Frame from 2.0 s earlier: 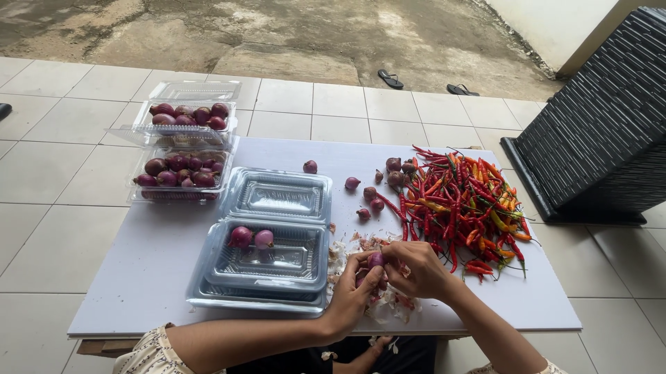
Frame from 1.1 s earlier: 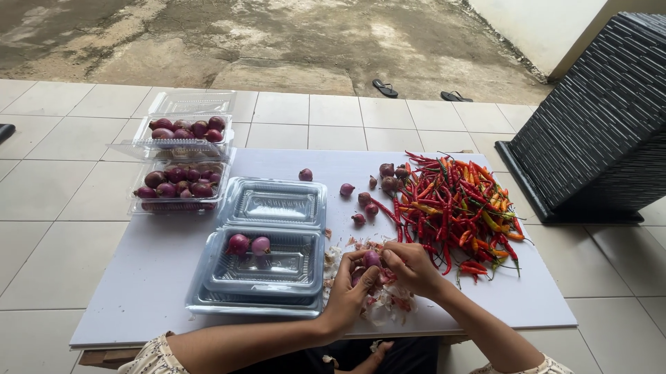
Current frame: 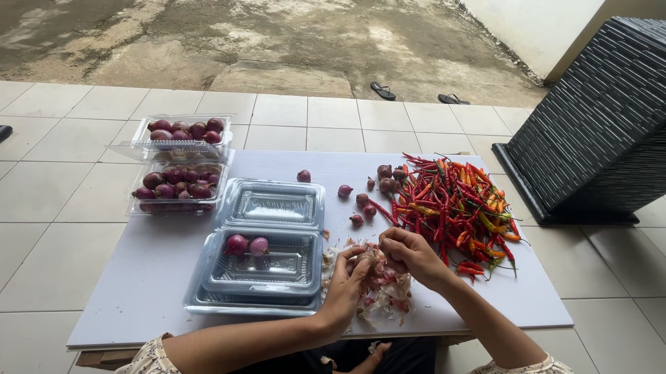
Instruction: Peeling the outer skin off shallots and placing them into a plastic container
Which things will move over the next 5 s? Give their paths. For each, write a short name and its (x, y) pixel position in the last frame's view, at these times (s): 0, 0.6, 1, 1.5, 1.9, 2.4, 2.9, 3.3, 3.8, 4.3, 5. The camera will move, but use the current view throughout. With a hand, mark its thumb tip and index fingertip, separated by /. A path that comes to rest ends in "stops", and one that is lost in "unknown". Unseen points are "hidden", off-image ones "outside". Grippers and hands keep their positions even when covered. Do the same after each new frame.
brown unpeeled shallot: hidden (396, 253) (397, 254) (397, 260) (398, 263) (398, 262) (396, 264) (399, 265) (395, 269) (390, 269) (397, 262)
left hand: (366, 259)/(364, 249) (365, 264)/(361, 241) (363, 264)/(358, 242) (370, 267)/(363, 245) (371, 268)/(361, 247) (370, 269)/(361, 250) (375, 272)/(361, 253) (370, 270)/(361, 251) (366, 268)/(364, 253) (371, 272)/(366, 255) (371, 272)/(367, 250)
right hand: (384, 242)/(386, 250) (376, 255)/(372, 246) (377, 256)/(373, 245) (376, 262)/(372, 248) (376, 263)/(369, 254) (376, 258)/(372, 251) (374, 261)/(371, 254) (375, 260)/(372, 256) (373, 271)/(370, 260) (374, 268)/(372, 260) (382, 259)/(377, 254)

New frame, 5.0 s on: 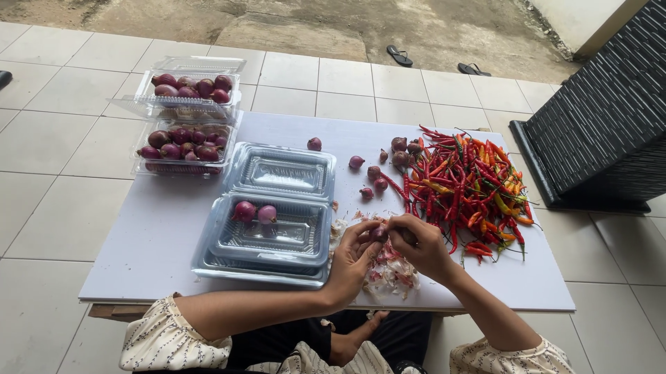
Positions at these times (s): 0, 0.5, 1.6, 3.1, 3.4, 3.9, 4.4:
right hand: (392, 232)/(387, 228) (380, 244)/(379, 222) (384, 240)/(386, 232) stops

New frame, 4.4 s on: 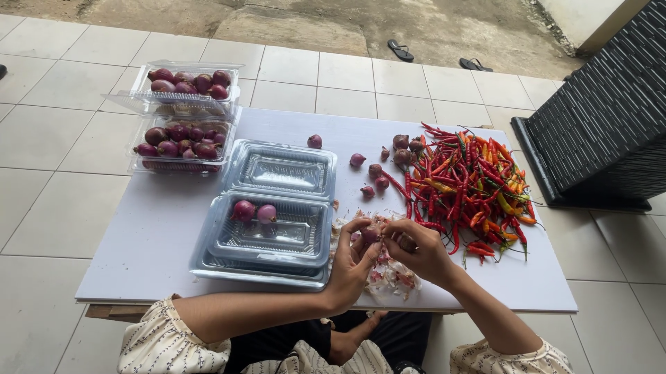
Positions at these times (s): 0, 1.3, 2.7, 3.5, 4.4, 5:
left hand: (379, 246)/(370, 224) (378, 245)/(373, 226) (373, 240)/(380, 224) (374, 242)/(381, 231) (378, 246)/(383, 231) (363, 239)/(376, 238)

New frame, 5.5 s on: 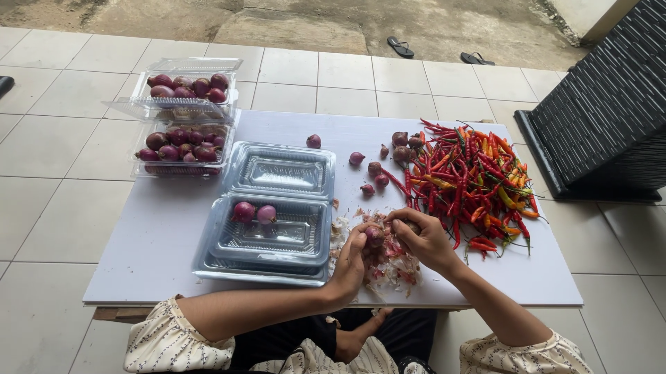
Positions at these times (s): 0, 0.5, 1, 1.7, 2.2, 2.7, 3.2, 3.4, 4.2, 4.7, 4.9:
brown unpeeled shallot: (411, 229) (403, 240) (404, 239) (406, 236) (414, 228) (410, 245) stops
left hand: (362, 233)/(380, 230) (366, 231)/(380, 217) (376, 234)/(382, 216) (378, 237)/(386, 221) (374, 239)/(382, 222) (374, 237)/(381, 224) (387, 246)/(385, 227) (385, 244)/(386, 229) (373, 235)/(376, 213) (378, 242)/(380, 217) (379, 241)/(381, 215)
right hand: (394, 224)/(387, 224) (382, 239)/(378, 226) (379, 244)/(382, 233) (391, 233)/(388, 228) (400, 224)/(390, 221) (387, 243)/(380, 232) (389, 238)/(386, 230) (389, 235)/(387, 226) (389, 237)/(386, 224) (385, 242)/(383, 232) (384, 241)/(384, 233)

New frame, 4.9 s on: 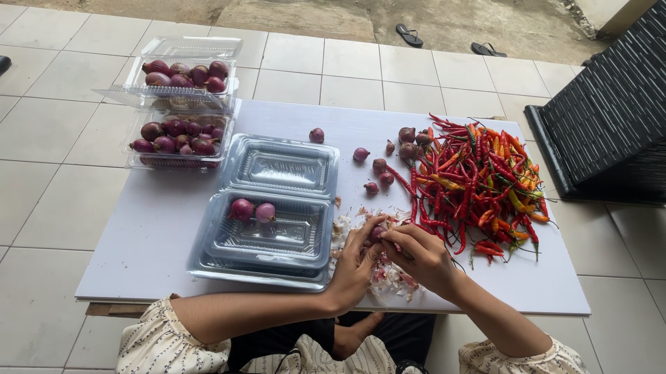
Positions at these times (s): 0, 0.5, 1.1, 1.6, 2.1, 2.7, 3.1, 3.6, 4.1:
brown unpeeled shallot: (410, 245) (407, 246) (411, 245) (418, 236) (418, 234) (409, 243) (406, 246) stops
left hand: (380, 244)/(384, 216) (382, 244)/(386, 223) (379, 244)/(382, 215) (387, 249)/(388, 228) (385, 246)/(374, 229) (382, 248)/(373, 233) (378, 246)/(373, 238) stops
right hand: (385, 243)/(386, 236) (389, 237)/(389, 231) (385, 246)/(388, 227) (401, 232)/(399, 230) (399, 224)/(393, 215) (386, 242)/(385, 226) stops

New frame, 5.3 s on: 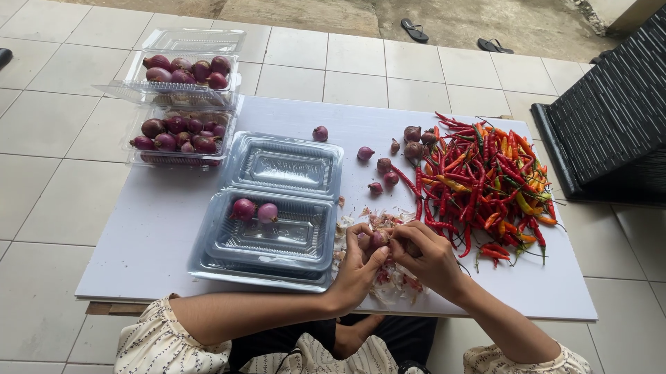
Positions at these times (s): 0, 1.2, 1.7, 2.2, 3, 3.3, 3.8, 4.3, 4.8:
left hand: (385, 248)/(374, 236) (381, 248)/(384, 223) (383, 247)/(389, 227) (383, 250)/(386, 230) (374, 238)/(377, 228) (375, 240)/(384, 226) (377, 241)/(379, 233) (372, 239)/(382, 234) (363, 237)/(380, 232)
right hand: (391, 242)/(392, 233) (387, 246)/(389, 232) (384, 247)/(391, 236) (406, 224)/(403, 227) (389, 246)/(384, 231) stops

